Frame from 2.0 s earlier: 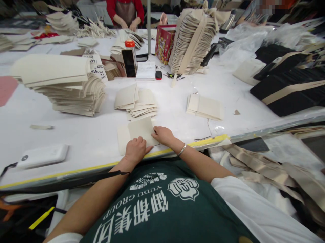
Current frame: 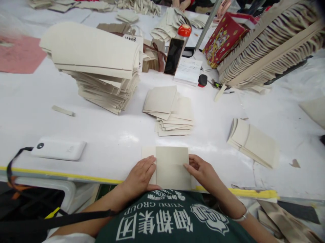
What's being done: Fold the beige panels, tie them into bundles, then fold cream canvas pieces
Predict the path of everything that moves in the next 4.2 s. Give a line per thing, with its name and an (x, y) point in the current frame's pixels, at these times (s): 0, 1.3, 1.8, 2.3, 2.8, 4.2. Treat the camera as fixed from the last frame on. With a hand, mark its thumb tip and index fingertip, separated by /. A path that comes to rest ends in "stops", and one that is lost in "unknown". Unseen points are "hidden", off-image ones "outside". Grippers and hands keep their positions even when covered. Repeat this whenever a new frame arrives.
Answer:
left hand: (161, 191)/(155, 167) (161, 189)/(154, 169) (160, 188)/(158, 166) (159, 184)/(160, 163) (157, 178)/(160, 162) (163, 158)/(159, 150)
right hand: (184, 165)/(183, 161) (186, 162)/(185, 163) (183, 159)/(190, 165) (185, 155)/(190, 162) (186, 154)/(188, 160) (184, 159)/(195, 143)

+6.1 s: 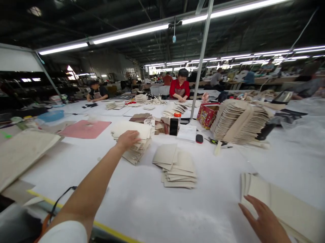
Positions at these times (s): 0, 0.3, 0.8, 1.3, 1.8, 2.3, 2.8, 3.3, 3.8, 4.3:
large cream canvas panel: (131, 130) (133, 120) (165, 210) (167, 211) (167, 211) (167, 211) (171, 212) (168, 212) stops
small beige canvas panel: (166, 153) (166, 153) (166, 153) (166, 151) (163, 140) (184, 175) (194, 204) (181, 213) (180, 214) (180, 215)
left hand: (140, 138)/(140, 136) (124, 126)/(126, 122) outside/(183, 238) (171, 161)/(170, 157) (158, 141)/(158, 141) (170, 185)/(169, 178) (157, 236)/(162, 226) (154, 239)/(161, 237) stops
right hand: (242, 207)/(244, 199) (239, 204)/(240, 196) (205, 197)/(202, 188) (176, 165)/(174, 158) (172, 166)/(173, 159) (188, 184)/(184, 179) (196, 215)/(194, 201) (185, 223)/(183, 210) (184, 225)/(181, 211) (183, 225)/(181, 211)

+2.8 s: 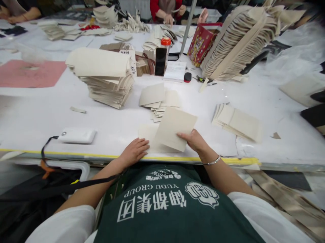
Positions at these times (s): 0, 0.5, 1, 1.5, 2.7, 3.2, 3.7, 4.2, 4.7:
small beige canvas panel: (176, 128) (164, 137) (163, 139) (162, 140) (163, 139) stops
left hand: (146, 153)/(149, 148) (144, 155)/(150, 153) (143, 155)/(149, 153) (144, 155)/(148, 153) (143, 155)/(149, 150) (143, 155)/(149, 151) (143, 156)/(150, 152) (150, 157)/(151, 153) (153, 153)/(150, 153)
right hand: (178, 134)/(176, 127) (168, 141)/(166, 135) stops

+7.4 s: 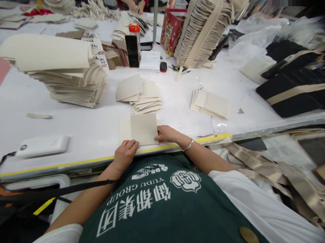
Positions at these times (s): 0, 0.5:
left hand: (137, 146)/(139, 144) (152, 151)/(157, 146)

